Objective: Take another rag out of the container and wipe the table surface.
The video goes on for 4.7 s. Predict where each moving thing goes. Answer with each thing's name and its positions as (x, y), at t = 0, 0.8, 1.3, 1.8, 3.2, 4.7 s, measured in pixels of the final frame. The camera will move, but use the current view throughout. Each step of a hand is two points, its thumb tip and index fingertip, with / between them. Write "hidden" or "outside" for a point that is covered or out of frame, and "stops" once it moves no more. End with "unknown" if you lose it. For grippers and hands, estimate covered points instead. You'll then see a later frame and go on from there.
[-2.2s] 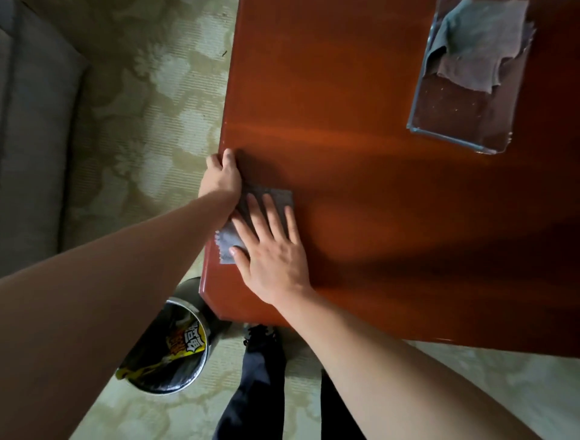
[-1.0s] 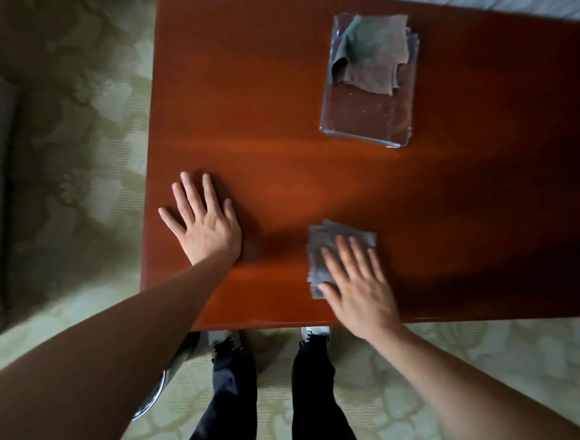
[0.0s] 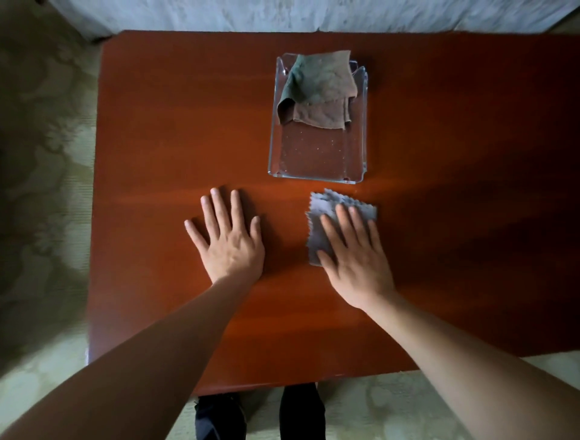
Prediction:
gray rag with zigzag edges: (342, 229) (298, 237) (298, 237) (298, 237) (289, 83) (394, 40)
clear plastic container holding rags: (319, 118) (319, 118) (277, 117) (157, 106) (153, 107) (153, 107)
left hand: (251, 219)/(227, 193) (254, 183)/(251, 176) (224, 161)/(221, 169) (110, 156)/(110, 161) (241, 78)/(235, 68) (256, 79)/(233, 58)
right hand: (322, 250)/(329, 216) (370, 176)/(371, 169) (310, 162)/(319, 161) (201, 140)/(216, 141) (272, 106)/(275, 79) (374, 60)/(389, 43)

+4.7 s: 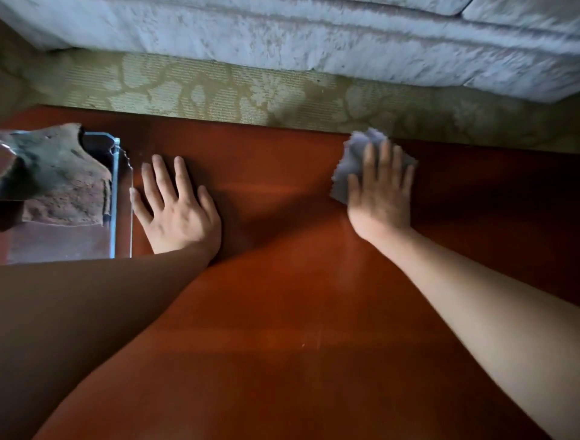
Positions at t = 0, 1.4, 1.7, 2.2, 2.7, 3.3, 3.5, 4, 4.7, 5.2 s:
gray rag with zigzag edges: (372, 169) (243, 343) (381, 371) (172, 402) (423, 401) outside outside outside outside outside
left hand: (197, 188)/(170, 159) (167, 372)/(153, 337) (169, 371)/(154, 337) (113, 411)/(104, 366) outside/(108, 434) outside outside outside outside outside
right hand: (350, 176)/(373, 149) (227, 338)/(240, 296) (361, 360)/(385, 325) (158, 397)/(170, 342) (407, 383)/(426, 341) outside outside outside outside outside

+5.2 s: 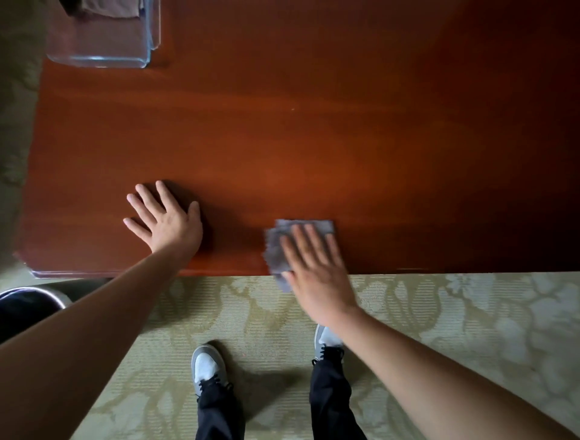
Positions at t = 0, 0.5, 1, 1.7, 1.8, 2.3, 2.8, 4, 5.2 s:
gray rag with zigzag edges: (300, 253) (387, 213) (379, 177) (412, 109) (390, 116) (327, 90) (383, 70) outside outside
left hand: (192, 203)/(155, 185) (274, 169)/(244, 154) (244, 143)/(221, 125) (245, 145)/(220, 129) (244, 146)/(220, 130) (258, 119)/(238, 102) (301, 36)/(277, 18) (352, 1)/outside (350, 4)/outside
right hand: (285, 270)/(289, 235) (369, 222)/(378, 192) (358, 184)/(370, 157) (394, 114)/(407, 95) (370, 125)/(378, 102) (310, 97)/(314, 70) (363, 76)/(371, 53) outside outside

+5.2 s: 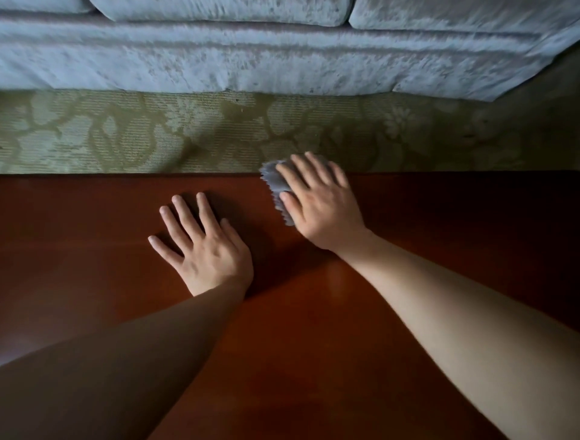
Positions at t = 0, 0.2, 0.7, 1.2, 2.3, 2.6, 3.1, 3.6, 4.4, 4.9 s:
gray rag with zigzag edges: (299, 189) (397, 188) (294, 224) (392, 278) outside outside outside outside outside outside
left hand: (219, 224)/(192, 200) (220, 223)/(194, 199) (220, 223)/(195, 197) (209, 315)/(207, 283) (140, 436)/(148, 395) outside/(125, 426) outside outside outside outside
right hand: (286, 192)/(288, 166) (378, 190)/(385, 168) (278, 244)/(277, 208) (358, 290)/(381, 252) outside/(215, 416) outside outside outside outside outside

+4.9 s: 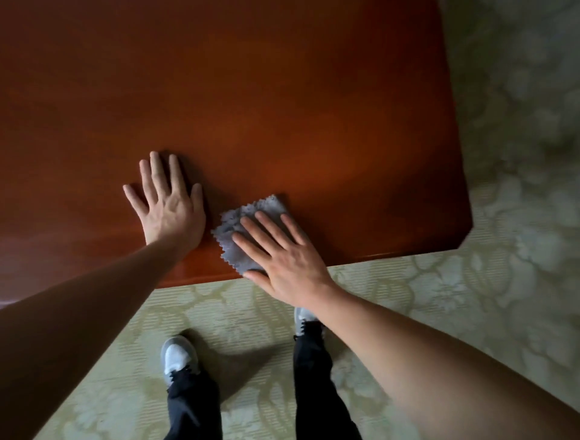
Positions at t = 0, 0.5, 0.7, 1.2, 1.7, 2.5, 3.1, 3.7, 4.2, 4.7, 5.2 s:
gray rag with zigzag edges: (254, 236) (442, 202) (375, 202) (447, 179) (356, 127) (299, 113) (354, 21) outside outside outside outside
left hand: (194, 184)/(167, 157) (311, 159)/(291, 132) (301, 148)/(284, 121) (315, 87)/(294, 62) (304, 84)/(291, 58) (226, 47)/(224, 39) outside outside outside outside outside
right hand: (248, 269)/(242, 230) (416, 207)/(432, 184) (350, 212)/(364, 184) (427, 188)/(441, 162) (334, 140)/(342, 109) (275, 134)/(285, 99) (332, 29)/(348, 11) (229, 18)/outside outside outside outside

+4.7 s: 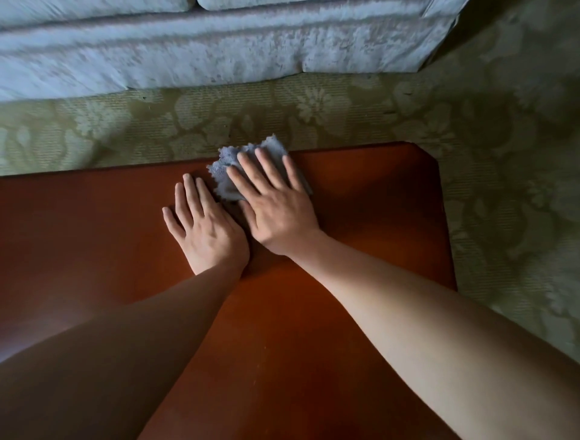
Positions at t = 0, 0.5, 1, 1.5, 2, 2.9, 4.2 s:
gray rag with zigzag edges: (258, 174) (414, 186) (207, 369) (416, 398) (382, 405) (409, 188) outside
left hand: (219, 203)/(191, 180) (215, 207)/(194, 180) (224, 254)/(212, 218) (227, 427)/(216, 373) (299, 408)/(274, 360) (363, 292)/(338, 257) outside
right hand: (243, 201)/(235, 166) (389, 200)/(408, 169) (186, 409)/(181, 364) (384, 404)/(416, 369) (362, 418)/(373, 374) (397, 204)/(407, 170) outside

